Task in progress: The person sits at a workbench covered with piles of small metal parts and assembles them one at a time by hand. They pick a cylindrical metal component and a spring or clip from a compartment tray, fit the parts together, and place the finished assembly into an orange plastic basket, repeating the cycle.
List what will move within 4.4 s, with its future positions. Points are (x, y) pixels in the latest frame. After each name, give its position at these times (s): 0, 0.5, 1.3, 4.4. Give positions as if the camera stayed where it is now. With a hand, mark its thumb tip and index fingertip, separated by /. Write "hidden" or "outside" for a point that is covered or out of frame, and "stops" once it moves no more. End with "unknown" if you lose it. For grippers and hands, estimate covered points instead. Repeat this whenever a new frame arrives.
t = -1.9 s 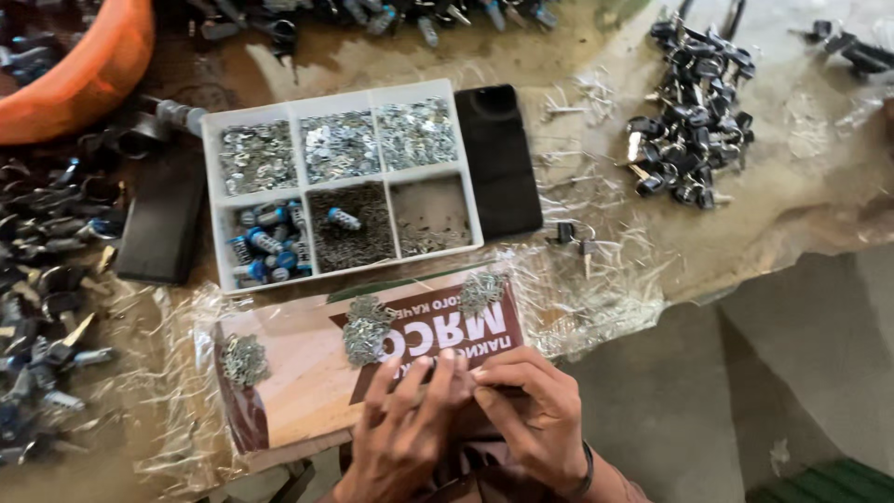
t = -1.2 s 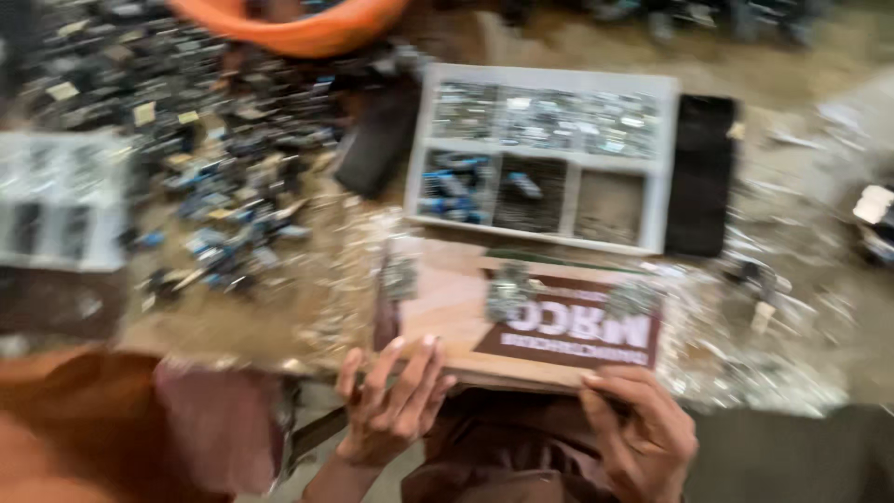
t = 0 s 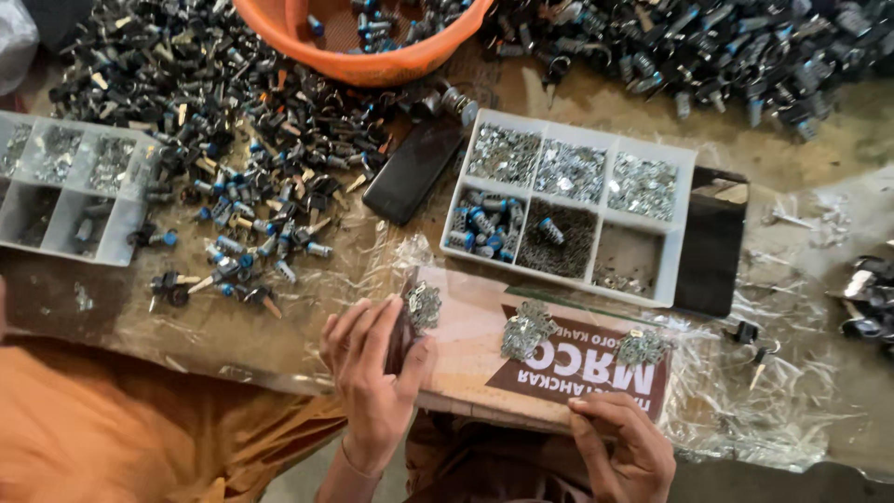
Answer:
left hand: (423, 340)/(395, 305) (542, 254)/(548, 229) (523, 252)/(541, 243) (519, 359)/(522, 341)
right hand: (578, 416)/(581, 403) (583, 349)/(597, 331) (555, 354)/(567, 337) (880, 317)/outside

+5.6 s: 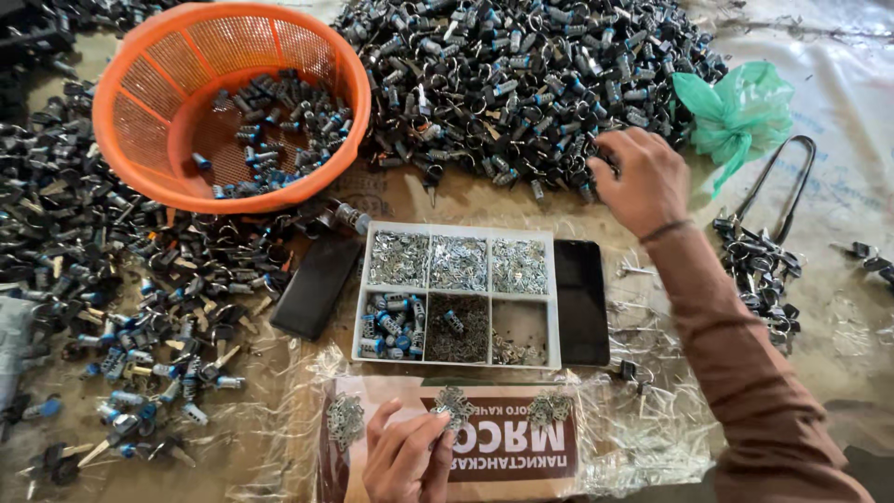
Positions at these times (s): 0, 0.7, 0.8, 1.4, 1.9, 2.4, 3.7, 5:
blue-capped metal lock cylinder: (454, 323) (454, 323) (454, 323) (454, 323) (454, 323) (454, 323) (481, 374) (529, 492)
left hand: (448, 429)/(443, 417) (449, 424)/(445, 415) (449, 425)/(444, 416) (450, 423)/(445, 413) (448, 419)/(444, 409) (420, 354)/(423, 336) (477, 406)/(468, 362) outside/(523, 473)
right hand: (592, 163)/(600, 145) (543, 145)/(558, 111) (505, 166)/(542, 91) (483, 140)/(527, 66) (484, 125)/(504, 82) (516, 361)/(513, 331) (491, 388)/(491, 368) (629, 424)/(646, 401)

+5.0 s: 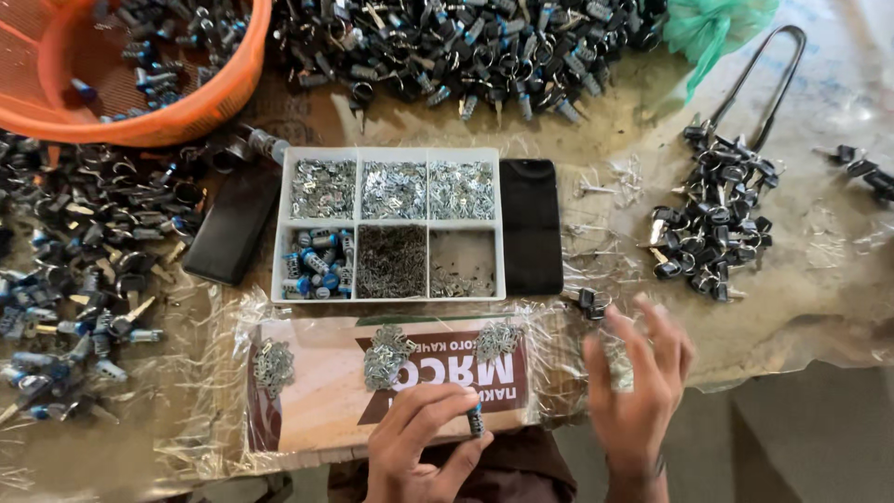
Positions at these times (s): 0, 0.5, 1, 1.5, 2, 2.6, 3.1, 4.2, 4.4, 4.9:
blue-capped metal lock cylinder: (475, 416) (443, 425) (460, 439) (477, 450) hidden hidden (379, 439) (456, 453) (453, 458) (332, 436)
left hand: (484, 438)/(470, 398) (456, 442)/(436, 406) (470, 455)/(454, 416) (473, 465)/(464, 425) (473, 460)/(471, 428) (479, 475)/(474, 441) (388, 456)/(364, 425) (448, 475)/(437, 432) (452, 475)/(440, 439) (341, 459)/(308, 427)
right hand: (587, 345)/(605, 319) (492, 433)/(511, 389) (498, 446)/(501, 436) (488, 447)/(501, 438) (488, 450)/(484, 441) (499, 453)/(499, 438) (413, 431)/(415, 381) (467, 450)/(471, 439) (465, 459)/(467, 434) (385, 455)/(387, 435)

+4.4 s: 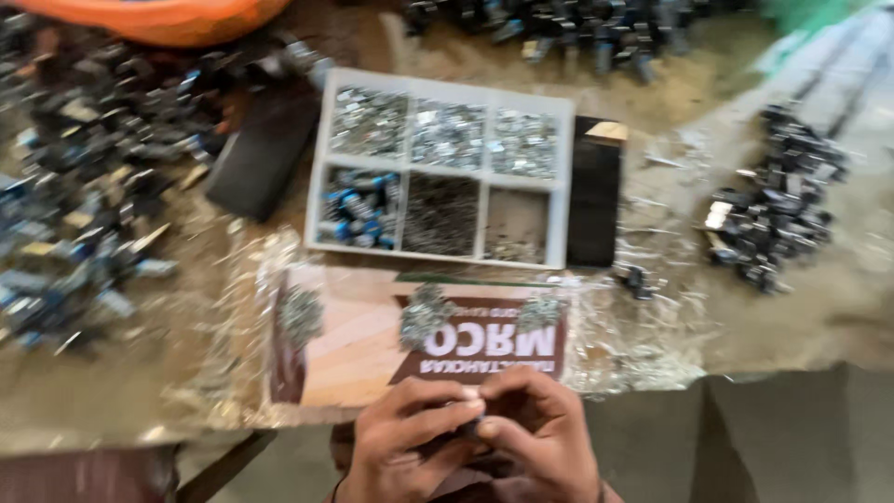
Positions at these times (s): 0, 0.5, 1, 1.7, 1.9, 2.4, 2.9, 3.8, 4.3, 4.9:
blue-capped metal lock cylinder: (475, 422) (350, 391) (299, 399) (338, 394) (340, 395) (352, 392) (400, 405) (461, 397) (475, 415) (475, 427)
left hand: (477, 439)/(472, 404) (363, 414)/(333, 379) (319, 411)/(283, 382) (354, 413)/(325, 381) (356, 413)/(327, 381) (364, 411)/(338, 376) (407, 425)/(388, 386) (461, 420)/(454, 384) (469, 440)/(470, 395) (474, 452)/(473, 409)
right hand: (486, 423)/(490, 400) (406, 413)/(412, 394) (347, 398)/(364, 322) (352, 363)/(355, 346) (352, 358)/(355, 343) (377, 342)/(382, 332) (414, 403)/(415, 393) (470, 420)/(470, 408) (498, 402)/(490, 392) (489, 424)/(490, 405)

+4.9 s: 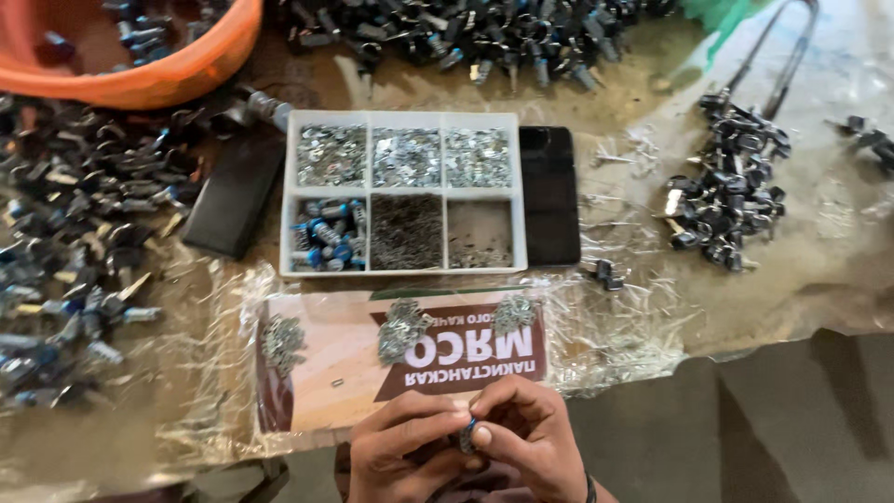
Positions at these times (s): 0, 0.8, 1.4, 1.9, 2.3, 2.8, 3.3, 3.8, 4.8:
blue-capped metal lock cylinder: (468, 435) (472, 417) (499, 422) (494, 428) (491, 433) (385, 416) (389, 416) (409, 415) (453, 432)
left hand: (470, 459)/(461, 415) (480, 441)/(467, 398) (497, 442)/(493, 401) (496, 449)/(488, 409) (495, 453)/(487, 416) (405, 441)/(374, 402) (405, 434)/(377, 401) (421, 436)/(397, 405) (460, 459)/(444, 414)
right hand: (482, 431)/(482, 412) (600, 296)/(612, 266) (520, 408)/(505, 394) (504, 426)/(506, 407) (503, 438)/(507, 417) (450, 409)/(453, 378) (431, 407)/(444, 353) (438, 418)/(444, 349) (503, 425)/(506, 413)

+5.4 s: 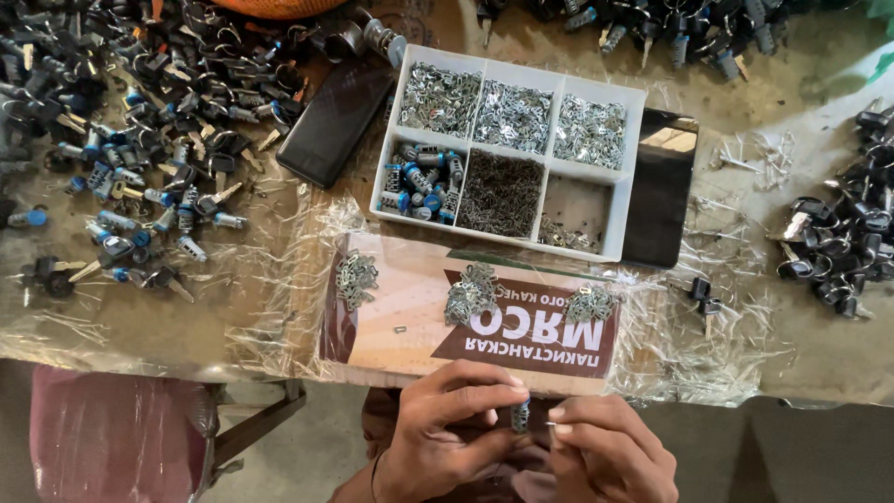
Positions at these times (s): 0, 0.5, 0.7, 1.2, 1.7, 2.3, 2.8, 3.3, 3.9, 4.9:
blue-capped metal lock cylinder: (520, 414) (528, 419) (527, 414) (474, 383) (497, 397) (517, 411) (521, 403) (474, 379) (517, 403) (526, 405)
left hand: (510, 432)/(520, 393) (523, 433)/(530, 394) (521, 420)/(531, 389) (481, 408)/(469, 366) (501, 425)/(492, 379) (515, 430)/(512, 389) (521, 417)/(518, 385) (481, 403)/(465, 364) (519, 425)/(513, 381) (521, 421)/(521, 380)
right hand: (549, 423)/(564, 419) (528, 437)/(588, 441) (538, 426)/(569, 429) (491, 374)/(510, 328) (542, 411)/(547, 397) (538, 425)/(552, 416) (537, 419)/(547, 404) (496, 338)/(510, 295) (547, 410)/(562, 399) (562, 412)/(569, 372)

